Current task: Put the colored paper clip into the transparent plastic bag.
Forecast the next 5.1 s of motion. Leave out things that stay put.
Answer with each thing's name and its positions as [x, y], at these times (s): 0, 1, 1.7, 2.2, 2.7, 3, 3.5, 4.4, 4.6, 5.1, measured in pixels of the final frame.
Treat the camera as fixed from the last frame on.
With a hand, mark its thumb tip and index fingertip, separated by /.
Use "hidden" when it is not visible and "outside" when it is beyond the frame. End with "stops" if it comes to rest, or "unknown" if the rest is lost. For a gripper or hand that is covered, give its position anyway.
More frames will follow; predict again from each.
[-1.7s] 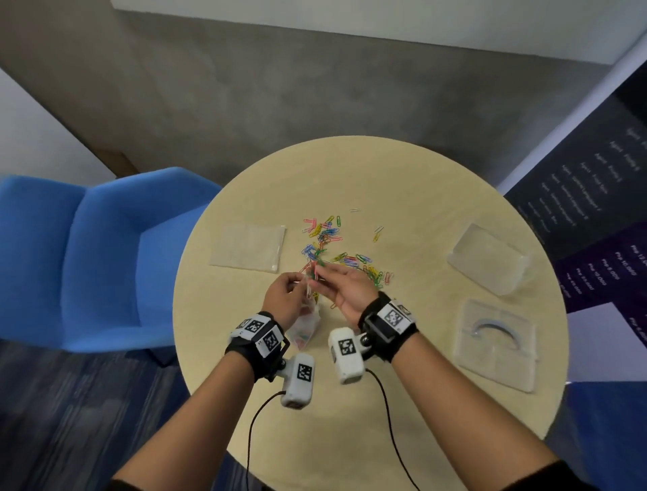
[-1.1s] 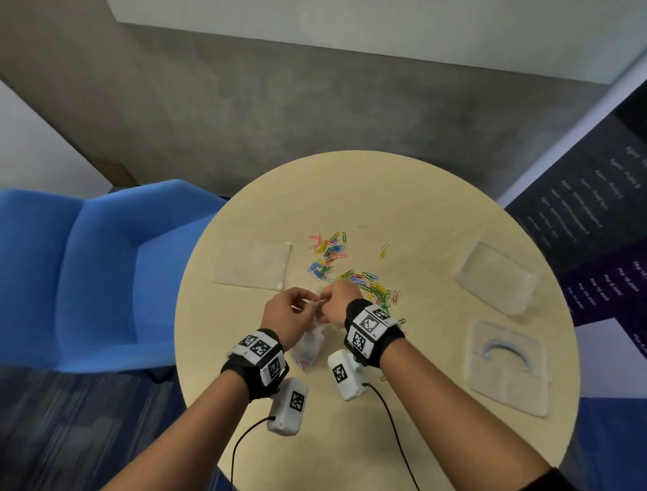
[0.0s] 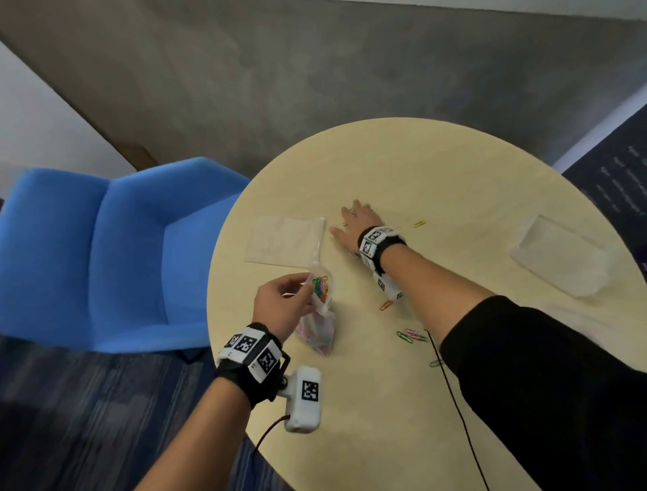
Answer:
clear zip bag of paper clips: [318, 316] [345, 317] [349, 319] [327, 322] [329, 324] [336, 325] [351, 327] [330, 332] [342, 330] [370, 324]
loose colored paper clips: [408, 332] [389, 263] [407, 257] [407, 257] [412, 316] [408, 308] [443, 282] [434, 285] [416, 306] [424, 324]
left hand: [312, 282]/[312, 279] [347, 286]/[354, 285] [354, 280]/[361, 278] [326, 285]/[329, 283] [328, 290]/[329, 287] [339, 289]/[342, 288] [356, 288]/[360, 285] [332, 297]/[339, 292] [344, 294]/[348, 292] [365, 304]/[370, 303]
right hand: [333, 228]/[346, 208] [384, 262]/[376, 259] [364, 286]/[357, 282] [378, 221]/[396, 206] [380, 281]/[375, 254] [417, 282]/[409, 277] [369, 296]/[367, 288] [369, 306]/[367, 268] [406, 321]/[397, 288] [436, 307]/[438, 302]

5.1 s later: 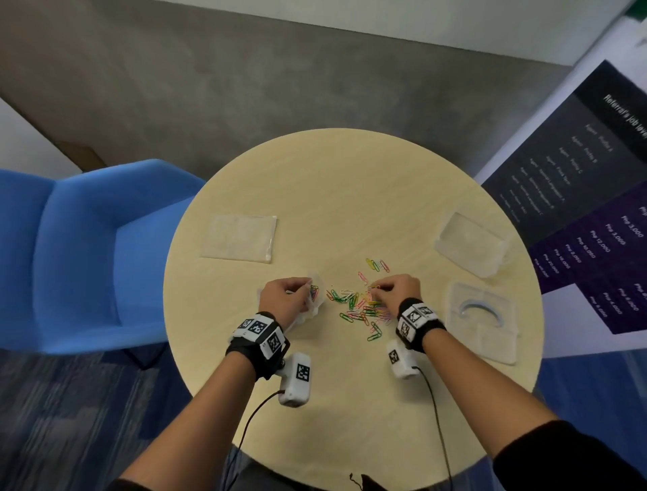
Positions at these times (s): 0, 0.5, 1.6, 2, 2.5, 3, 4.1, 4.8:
clear zip bag of paper clips: [312, 305] [316, 313] [325, 306] [324, 304] [317, 313] [293, 309] [309, 314] [306, 321]
loose colored paper clips: [361, 305] [394, 302] [364, 306] [360, 306] [381, 292] [381, 292] [360, 315] [360, 320]
left hand: [308, 287]/[313, 287] [318, 286]/[324, 283] [321, 292]/[326, 291] [321, 290]/[325, 290] [318, 289]/[327, 287] [286, 288]/[293, 283] [311, 285]/[314, 288] [310, 284]/[316, 283]
right hand: [372, 291]/[374, 286] [327, 288]/[323, 283] [362, 323]/[384, 286] [364, 299]/[365, 296] [324, 292]/[321, 286] [336, 266]/[324, 264] [365, 299]/[362, 293] [328, 288]/[316, 283]

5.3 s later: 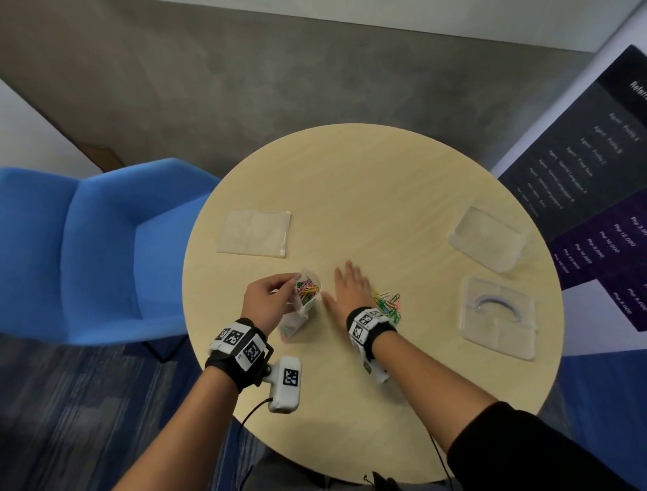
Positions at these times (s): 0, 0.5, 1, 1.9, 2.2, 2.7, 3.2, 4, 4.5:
clear zip bag of paper clips: [301, 307] [308, 306] [324, 309] [320, 305] [321, 304] [326, 304] [328, 306] [330, 310] [328, 306]
loose colored paper clips: [386, 306] [370, 314] [371, 316] [363, 322] [397, 324] [382, 325] [364, 311] [339, 293] [371, 307]
left hand: [295, 280]/[299, 278] [307, 280]/[310, 280] [322, 285]/[328, 284] [319, 275]/[325, 275] [320, 276]/[326, 275] [323, 277]/[329, 277] [326, 280]/[332, 281] [332, 283]/[339, 284] [328, 280]/[332, 282]
right hand: [324, 291]/[340, 267] [387, 337]/[376, 317] [361, 283]/[360, 276] [370, 293]/[381, 277] [352, 326]/[358, 296] [369, 351]/[408, 307] [370, 317]/[372, 316] [343, 295]/[336, 284] [345, 326]/[348, 298]

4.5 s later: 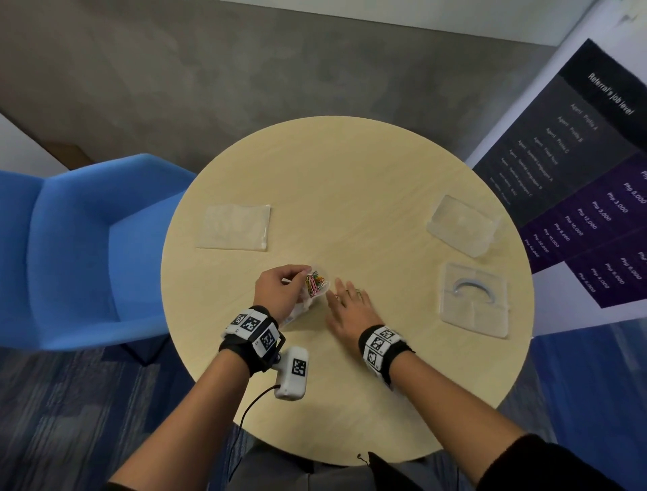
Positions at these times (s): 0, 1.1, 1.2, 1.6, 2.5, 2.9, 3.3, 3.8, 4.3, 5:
loose colored paper clips: [353, 296] [349, 292] [356, 290] [327, 280] [338, 301] [342, 308] [346, 297] [364, 353] [357, 349] [336, 280]
left hand: [308, 270]/[313, 271] [314, 277]/[320, 278] [315, 277]/[321, 278] [316, 274]/[325, 273] [306, 271]/[310, 270] [303, 272]/[309, 272] [304, 273]/[311, 274] [307, 275]/[313, 275] [314, 277]/[319, 279] [321, 276]/[329, 278]
right hand: [328, 315]/[331, 288] [353, 293]/[356, 296] [359, 277]/[362, 280] [321, 286]/[318, 277] [357, 315]/[345, 299] [354, 305]/[354, 305] [356, 303]/[352, 299] [344, 310]/[344, 305] [368, 353]/[367, 349] [339, 289]/[338, 281]

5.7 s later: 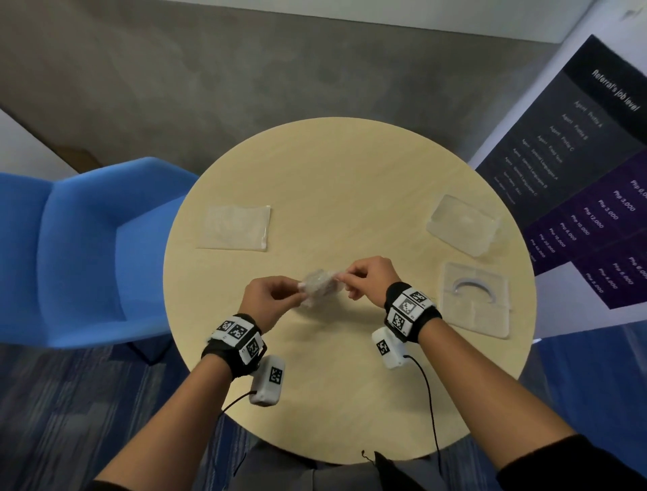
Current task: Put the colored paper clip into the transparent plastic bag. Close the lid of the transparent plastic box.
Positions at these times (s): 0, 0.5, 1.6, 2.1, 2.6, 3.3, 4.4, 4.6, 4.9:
clear zip bag of paper clips: [318, 286] [341, 294] [304, 307] stops
empty clear zip bag: [235, 227] [235, 227] [235, 227] [249, 234] [354, 223] [392, 311] [407, 313] stops
transparent plastic box: [463, 225] [463, 225] [463, 225] [448, 219] [387, 282] [394, 310] stops
transparent box lid with handle: [475, 300] [475, 300] [475, 300] [475, 300] [475, 300] [475, 300] [466, 256] [401, 285] [393, 297]
left hand: [306, 298]/[304, 288] [323, 277]/[323, 280] [272, 268]/[271, 267] [246, 256]/[246, 256] [327, 239]/[335, 228] [377, 305]/[372, 301] [357, 264]/[353, 258] [357, 274]/[352, 273] [360, 299]/[351, 284]
right hand: [337, 276]/[345, 285] [329, 273]/[328, 272] [348, 275]/[346, 276] [440, 240]/[436, 230] [383, 306]/[382, 299] [399, 315]/[391, 312] [492, 256]/[490, 250] [419, 277]/[424, 269] [413, 288]/[422, 291]

